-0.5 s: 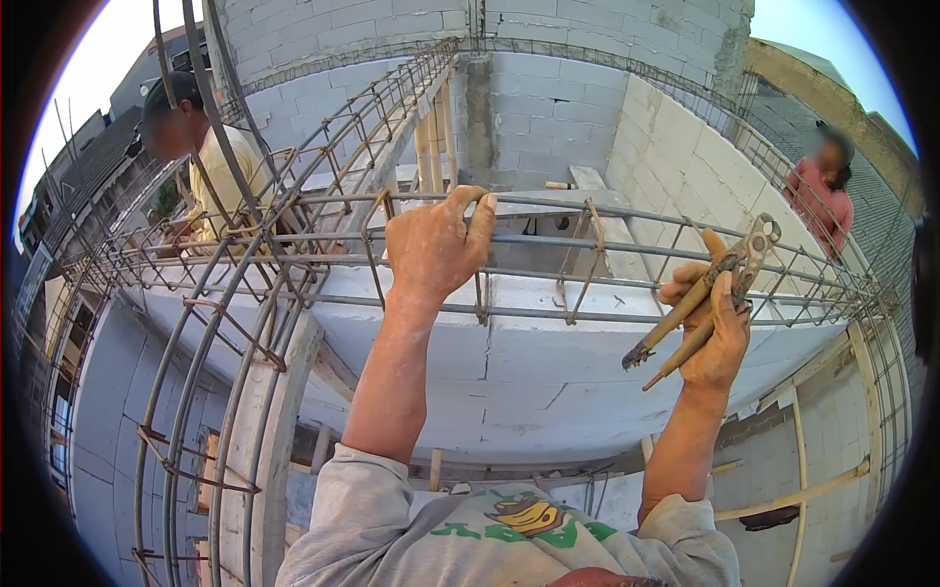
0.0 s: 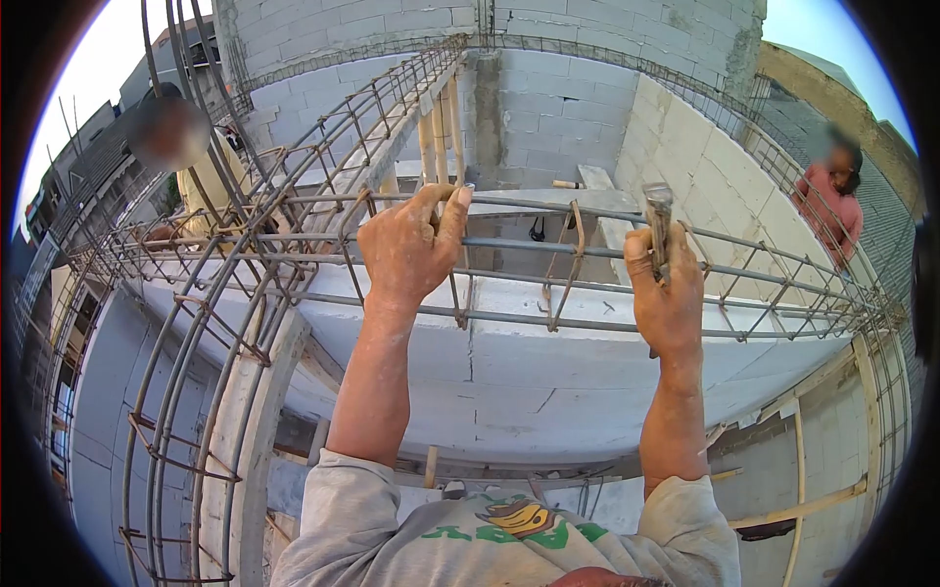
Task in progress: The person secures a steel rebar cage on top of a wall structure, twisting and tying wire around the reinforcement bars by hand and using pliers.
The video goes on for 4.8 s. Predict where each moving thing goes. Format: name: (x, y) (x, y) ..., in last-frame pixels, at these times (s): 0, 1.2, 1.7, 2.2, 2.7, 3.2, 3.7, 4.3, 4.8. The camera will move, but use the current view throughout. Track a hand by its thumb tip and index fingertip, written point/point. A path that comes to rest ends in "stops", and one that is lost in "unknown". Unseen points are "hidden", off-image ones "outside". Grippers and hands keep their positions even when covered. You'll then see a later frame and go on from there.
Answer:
rusty metal tying pliers: (660, 242) (616, 248) (623, 251) (633, 239) (630, 245) (628, 249) (619, 267) (620, 267) (607, 266)
left hand: (463, 196)/(451, 200) (463, 192)/(450, 195) (455, 203)/(449, 204) (371, 451)/(370, 441) (355, 495)/(360, 489) (373, 492)/(375, 486) (465, 403)/(458, 392) (471, 237)/(458, 218) (455, 203)/(450, 205)
right hand: (632, 239)/(646, 249) (605, 255)/(637, 249) (599, 256)/(630, 248) (601, 250)/(632, 243) (603, 249)/(629, 248) (599, 253)/(631, 238) (605, 267)/(634, 248) (626, 270)/(642, 261) (614, 276)/(631, 255)

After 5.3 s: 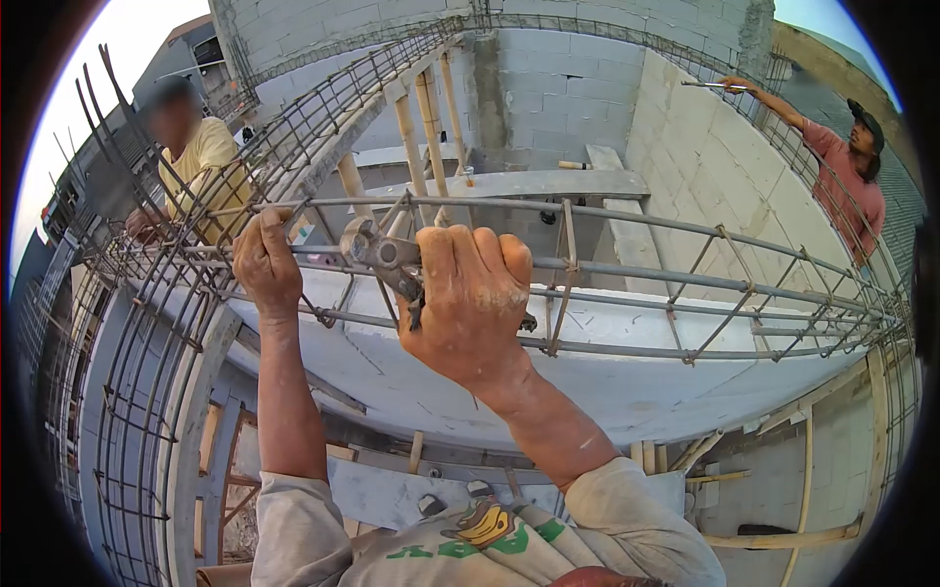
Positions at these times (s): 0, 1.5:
right hand: (420, 282)/(428, 258) (398, 263)/(426, 250)

